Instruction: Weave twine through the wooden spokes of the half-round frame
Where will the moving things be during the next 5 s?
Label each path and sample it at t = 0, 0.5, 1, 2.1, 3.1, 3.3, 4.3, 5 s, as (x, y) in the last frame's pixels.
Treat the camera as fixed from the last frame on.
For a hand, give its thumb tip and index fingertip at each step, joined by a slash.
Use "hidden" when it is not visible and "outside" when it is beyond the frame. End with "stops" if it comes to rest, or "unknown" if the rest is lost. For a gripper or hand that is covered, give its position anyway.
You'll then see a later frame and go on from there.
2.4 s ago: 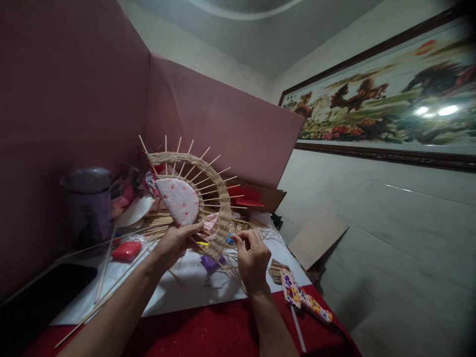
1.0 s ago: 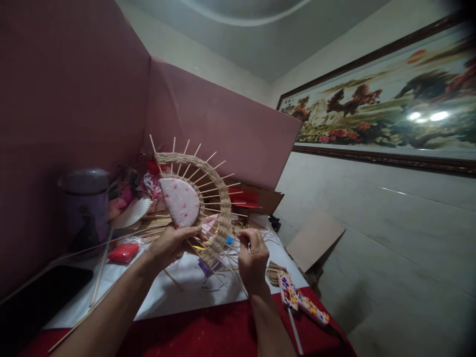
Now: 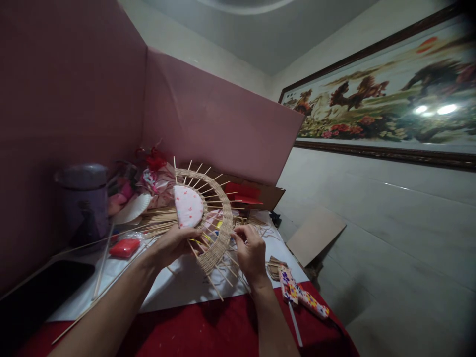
half-round woven frame with wooden spokes: (203, 209) (195, 204) (195, 203) (204, 230) (208, 239) stops
left hand: (204, 233)/(207, 236) (199, 226)/(201, 228) (198, 226)/(200, 228) (202, 241)/(203, 242) (206, 282)/(217, 270) (209, 282)/(218, 273) (212, 278)/(218, 279) (216, 262)/(216, 260)
right hand: (235, 233)/(234, 235) (242, 228)/(242, 231) (247, 227)/(247, 229) (234, 238)/(231, 241) (234, 236)/(232, 236) (234, 236)/(232, 236) (239, 235)/(236, 235) (241, 232)/(238, 232)

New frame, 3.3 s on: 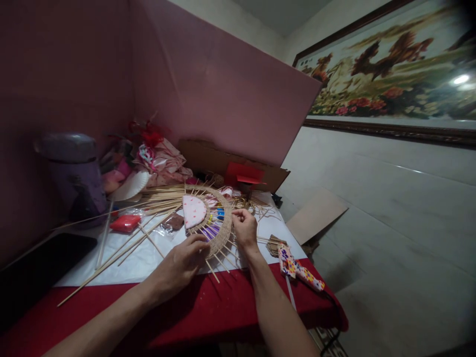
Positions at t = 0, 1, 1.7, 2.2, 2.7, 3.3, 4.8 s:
tan twine strand: (234, 215) (238, 213) (240, 211) stops
left hand: (207, 257)/(216, 249) (210, 254)/(217, 255) (215, 239)/(215, 237) (210, 234)/(214, 230) (211, 238)/(214, 234) (211, 239)/(214, 234) (213, 248)/(210, 240)
right hand: (234, 215)/(232, 215) (239, 215)/(236, 214) (241, 211)/(238, 211) (244, 211)/(241, 210) stops

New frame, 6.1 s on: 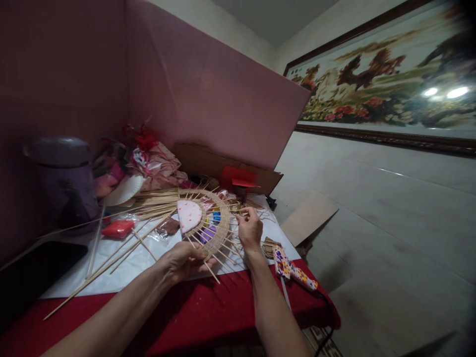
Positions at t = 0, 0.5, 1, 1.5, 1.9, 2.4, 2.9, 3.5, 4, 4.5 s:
half-round woven frame with wooden spokes: (203, 219) (199, 217) (201, 216) (200, 202) (200, 197) (197, 196) (193, 201) (203, 201) (199, 199) (198, 198)
left hand: (208, 256)/(209, 246) (207, 238)/(209, 236) (210, 240)/(213, 233) (211, 240)/(211, 230) (204, 237)/(204, 221) (200, 234)/(199, 216) (194, 229)/(196, 215) (201, 234)/(205, 218) (196, 233)/(200, 215) (190, 232)/(198, 214)
right hand: (239, 215)/(240, 212) (230, 215)/(233, 214) (230, 214)/(232, 213) (232, 211)/(232, 214) (231, 218)/(231, 217) (234, 215)/(234, 217) (236, 212)/(235, 215) (236, 209)/(234, 213) (245, 207)/(243, 211) (250, 207)/(246, 208)

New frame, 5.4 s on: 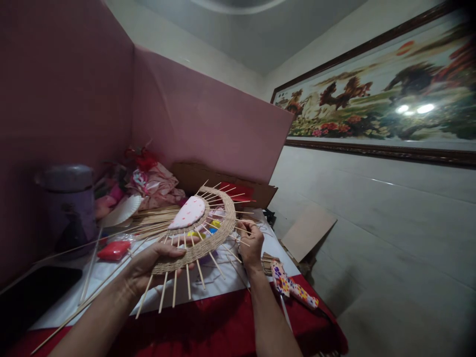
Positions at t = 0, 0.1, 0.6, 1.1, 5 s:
half-round woven frame with wooden spokes: (202, 221) (202, 220) (198, 212) (189, 206) (189, 257)
left hand: (185, 253)/(198, 235) (186, 254)/(198, 236) (194, 250)/(200, 228) (210, 230)/(209, 216) unknown
right hand: (240, 221)/(238, 224) (238, 222)/(237, 224) (226, 226)/(227, 222) (215, 236)/(215, 226) (251, 218)/(238, 223)

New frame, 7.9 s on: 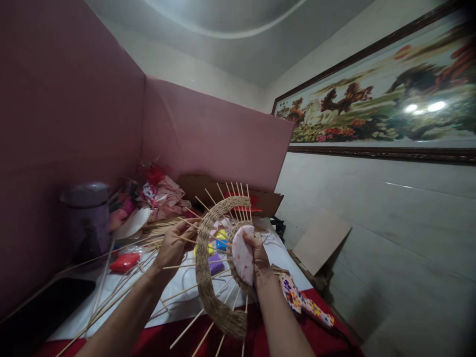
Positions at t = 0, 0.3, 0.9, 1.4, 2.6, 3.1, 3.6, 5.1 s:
half-round woven frame with wooden spokes: (228, 254) (227, 254) (227, 255) (226, 255) (227, 253) (229, 252) (230, 251) (236, 242)
tan twine strand: (190, 226) (183, 232) (183, 233) (183, 229) (193, 238) (183, 249) hidden (196, 235)
left hand: (200, 225)/(202, 222) (195, 232)/(197, 227) (177, 230)/(191, 230) (182, 231)/(187, 230) (194, 240)/(195, 242) (186, 229)/(195, 234) unknown

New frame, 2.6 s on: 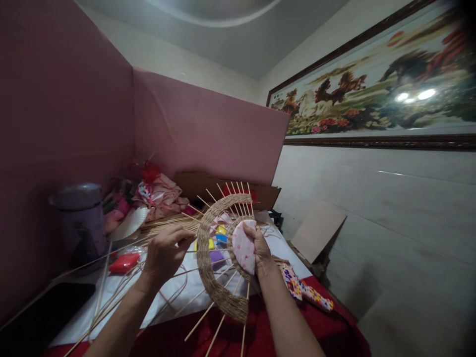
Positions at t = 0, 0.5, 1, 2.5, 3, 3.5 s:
half-round woven frame with wooden spokes: (228, 248) (230, 247) (231, 245) (237, 236) (239, 235) (239, 233)
tan twine strand: (193, 235) (183, 246) hidden (196, 232) (192, 237) (196, 234)
left hand: (194, 237)/(195, 239) (185, 227)/(195, 231) unknown
right hand: (243, 225)/(245, 228) (245, 225)/(245, 227) (247, 223)/(247, 225) (253, 221)/(252, 224) stops

